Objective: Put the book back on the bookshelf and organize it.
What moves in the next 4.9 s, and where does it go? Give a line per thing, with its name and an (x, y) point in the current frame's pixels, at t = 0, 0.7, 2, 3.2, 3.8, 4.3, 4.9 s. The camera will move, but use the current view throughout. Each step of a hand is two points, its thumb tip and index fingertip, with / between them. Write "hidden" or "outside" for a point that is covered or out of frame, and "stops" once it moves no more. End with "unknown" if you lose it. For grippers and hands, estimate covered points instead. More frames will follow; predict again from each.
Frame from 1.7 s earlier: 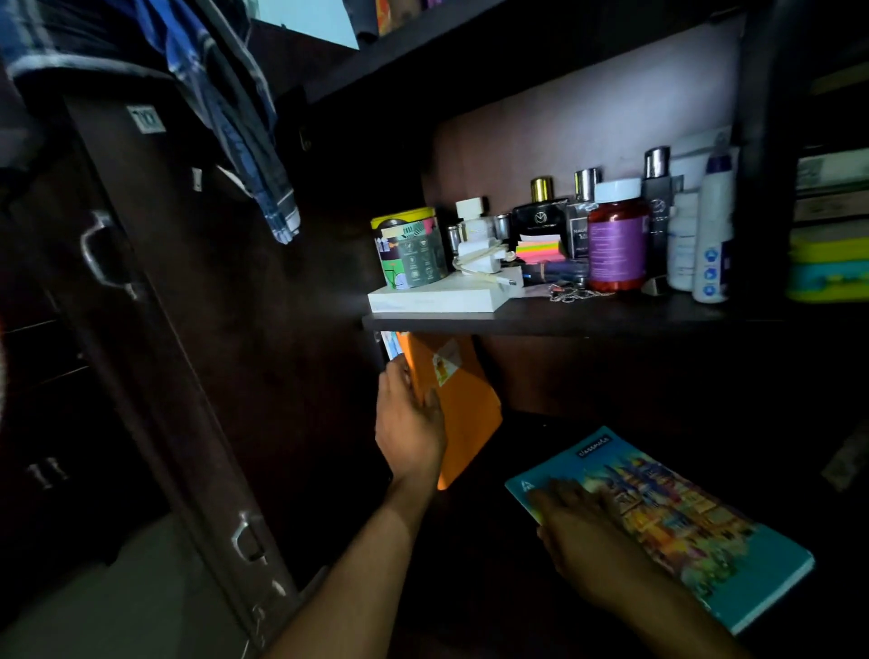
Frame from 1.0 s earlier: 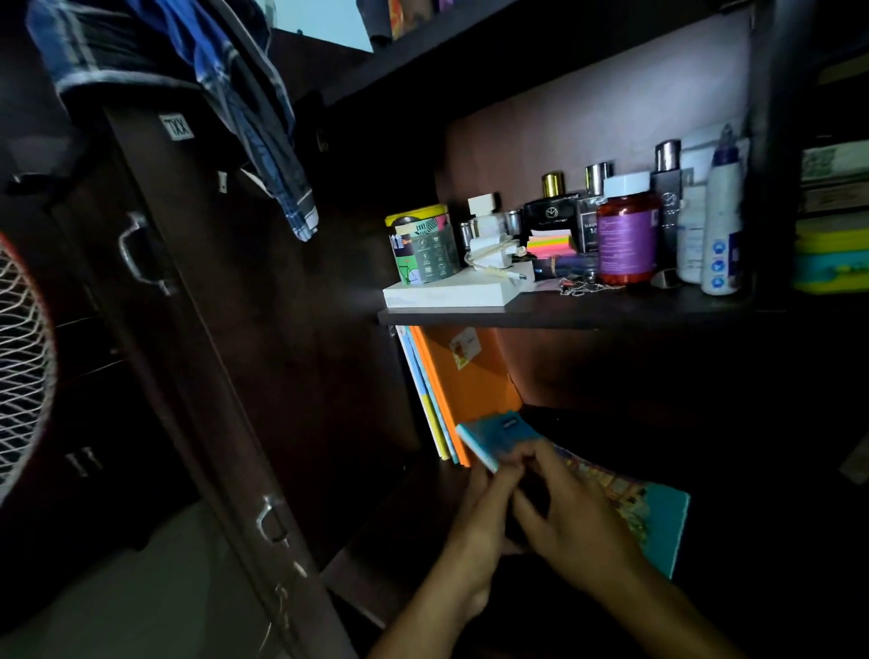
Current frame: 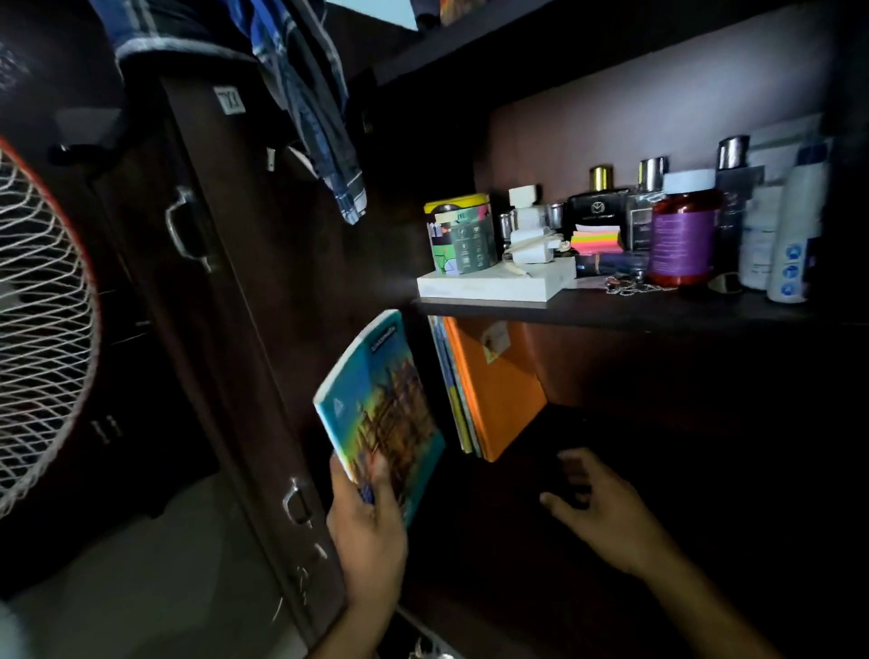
teal notebook with castle cover: (383, 419) (404, 420) (466, 360) (470, 362) (475, 369) (474, 363) (472, 389)
orange notebooks: (497, 383) (492, 363) (504, 367) (496, 358) (494, 361) (493, 360) (486, 393)
blue checked notebook: (455, 385) (479, 362) (491, 364) (480, 359) (480, 364) (479, 359) (481, 388)
thin blue and yellow notebooks: (448, 385) (448, 385) (448, 385) (444, 331) (460, 349) (457, 335) (428, 386)
left hand: (381, 459)/(362, 441) (403, 473)/(379, 443) (465, 393)/(453, 372) (496, 402)/(477, 370) (467, 323)/(507, 341) (452, 329)/(483, 331) (462, 418)/(471, 410)
right hand: (536, 501)/(549, 457) (488, 411)/(522, 362) (495, 417)/(520, 381) (496, 396)/(513, 358) (494, 393)/(514, 354) (486, 393)/(522, 352) (570, 487)/(611, 441)

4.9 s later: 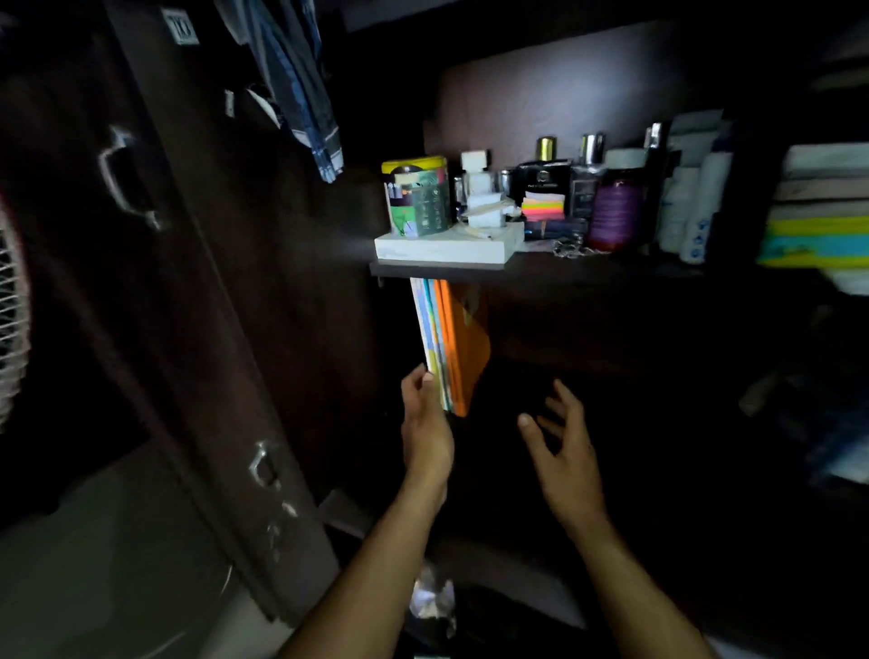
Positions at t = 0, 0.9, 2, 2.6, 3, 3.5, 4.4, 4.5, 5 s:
maroon hardcover book: hidden hidden hidden hidden (590, 572) (340, 408) (369, 358) (370, 358) (392, 333)

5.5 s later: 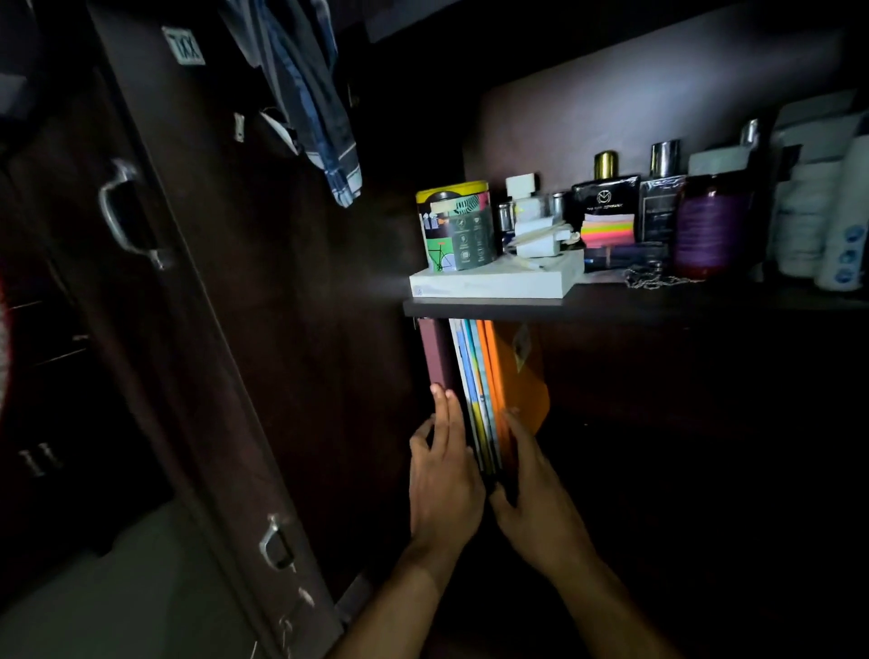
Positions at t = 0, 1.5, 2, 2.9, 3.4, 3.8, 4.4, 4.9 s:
orange notebooks: (515, 383) (493, 380) (495, 394) stops
maroon hardcover book: (439, 367) (429, 369) (429, 399) stops
thin blue and yellow notebooks: (468, 387) (449, 377) (452, 395) stops
left hand: (464, 450)/(447, 390) (478, 456)/(457, 403) (556, 501)/(561, 493) unknown
right hand: (487, 488)/(508, 404) (492, 417)/(520, 374) (609, 545)/(620, 495) unknown

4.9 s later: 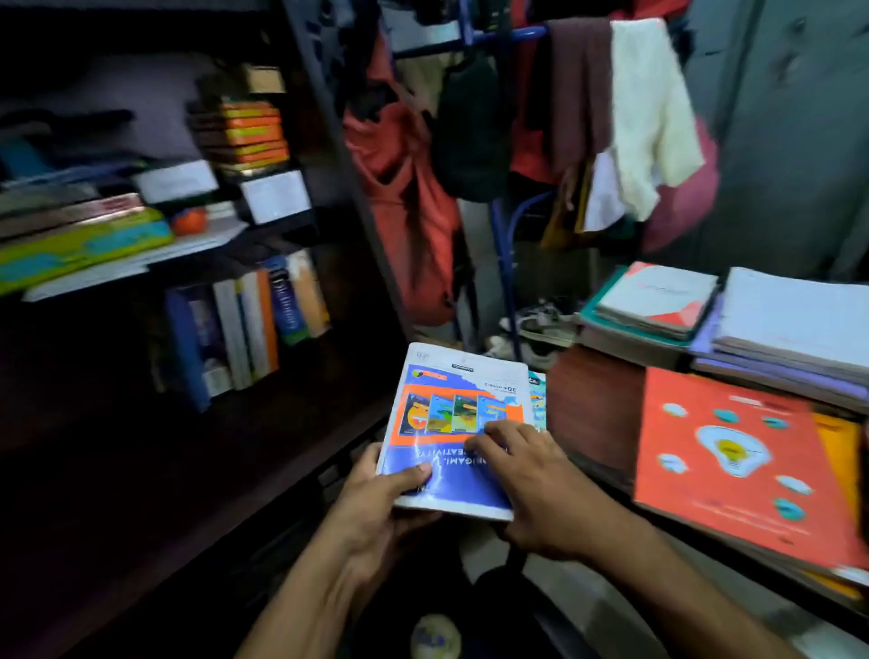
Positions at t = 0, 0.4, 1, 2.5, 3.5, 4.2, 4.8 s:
teal notebook with mountain cover and origami back: (458, 425) (99, 517) outside outside outside outside outside
teal notebook with beach cover: (538, 398) (231, 434) outside (13, 510) outside stops
left hand: (438, 477)/(424, 453) (77, 589)/(83, 554) (21, 620)/(35, 602) outside outside outside outside
right hand: (491, 518)/(470, 449) (201, 607)/(155, 538) (100, 512)/(102, 468) outside outside outside outside

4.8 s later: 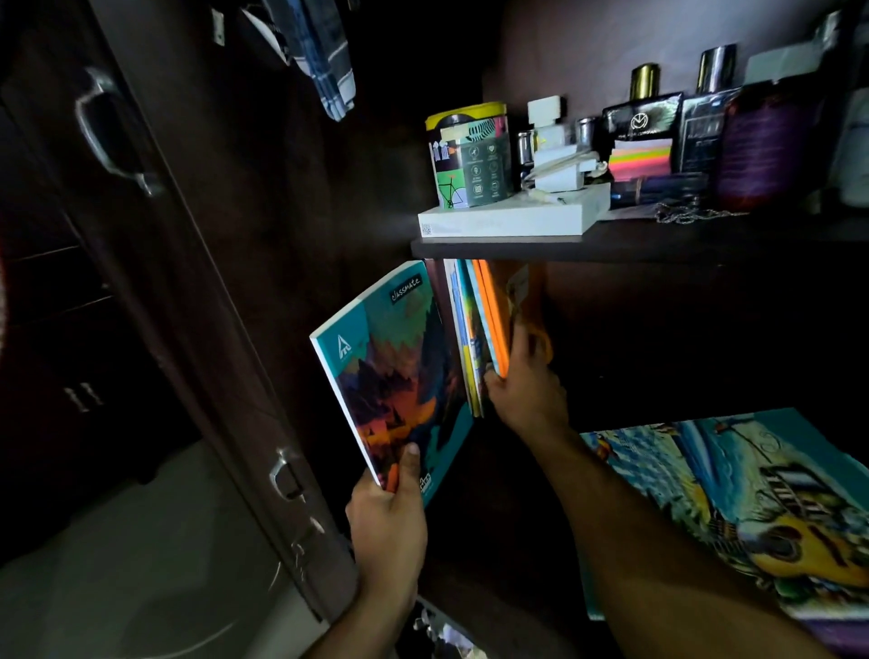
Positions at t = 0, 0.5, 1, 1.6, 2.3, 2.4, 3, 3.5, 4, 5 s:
orange notebooks: (505, 315) (557, 315) (597, 329) (614, 336) (610, 357) (613, 364) stops
blue checked notebook: (486, 319) (533, 318) (560, 332) (578, 337) (578, 349) (581, 356) stops
teal notebook with mountain cover and origami back: (394, 383) (397, 388) (466, 379) (506, 335) (526, 324) stops
teal notebook with beach cover: (733, 503) (733, 503) (733, 503) (733, 503) outside outside (757, 616) outside (473, 464) (467, 402)
left hand: (408, 441)/(415, 471) (409, 446)/(412, 459) (444, 440)/(446, 430) (501, 376)/(478, 374) (736, 589)/(673, 484) (733, 604)/(663, 488) (592, 500)/(613, 480) outside/(698, 547) (455, 496)/(437, 448) (464, 500)/(442, 464)
right hand: (484, 371)/(519, 313) (546, 369)/(563, 332) (577, 391)/(596, 348) (575, 390)/(593, 359) (583, 417)/(587, 393) (616, 442)/(631, 401) outside/(766, 580) outside (635, 568)/(619, 513) (639, 478)/(685, 499)

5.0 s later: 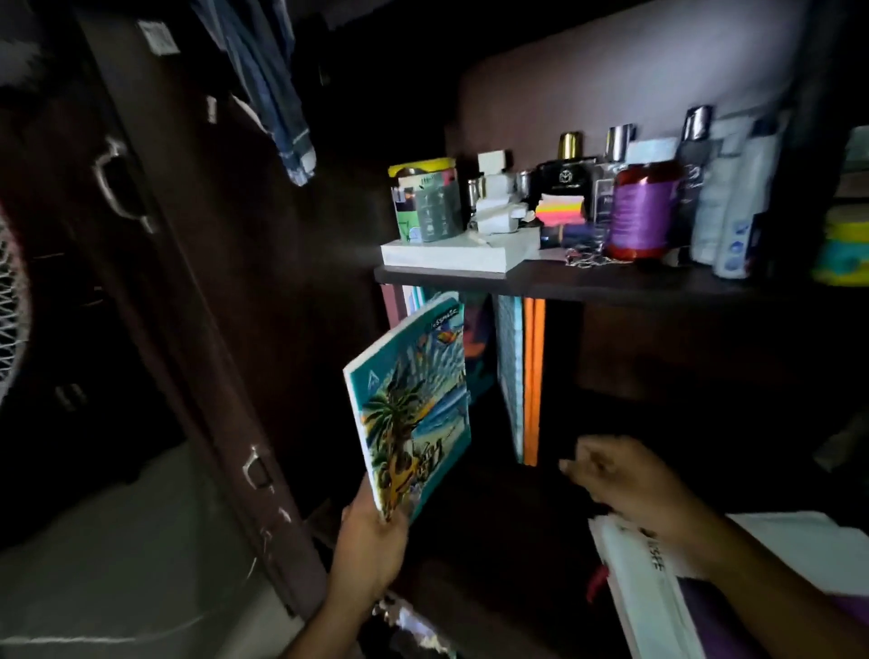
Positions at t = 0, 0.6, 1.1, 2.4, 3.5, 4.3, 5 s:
orange notebooks: (534, 380) (533, 379) (526, 372) (515, 373) (641, 441) stops
blue checked notebook: (511, 374) (517, 377) (513, 371) (510, 373) (641, 450) stops
teal notebook with beach cover: (411, 408) (430, 374) (446, 363) (466, 351) stops
purple and white diary: (733, 584) (733, 584) (733, 584) (733, 584) (755, 611) outside outside
left hand: (411, 493)/(395, 462) (453, 439)/(436, 418) (451, 393)/(417, 409) (492, 402)/(469, 368) outside/(739, 622) outside outside
right hand: (557, 476)/(590, 493) (523, 470)/(548, 452) (522, 452)/(545, 455) (518, 453)/(527, 425) outside outside outside

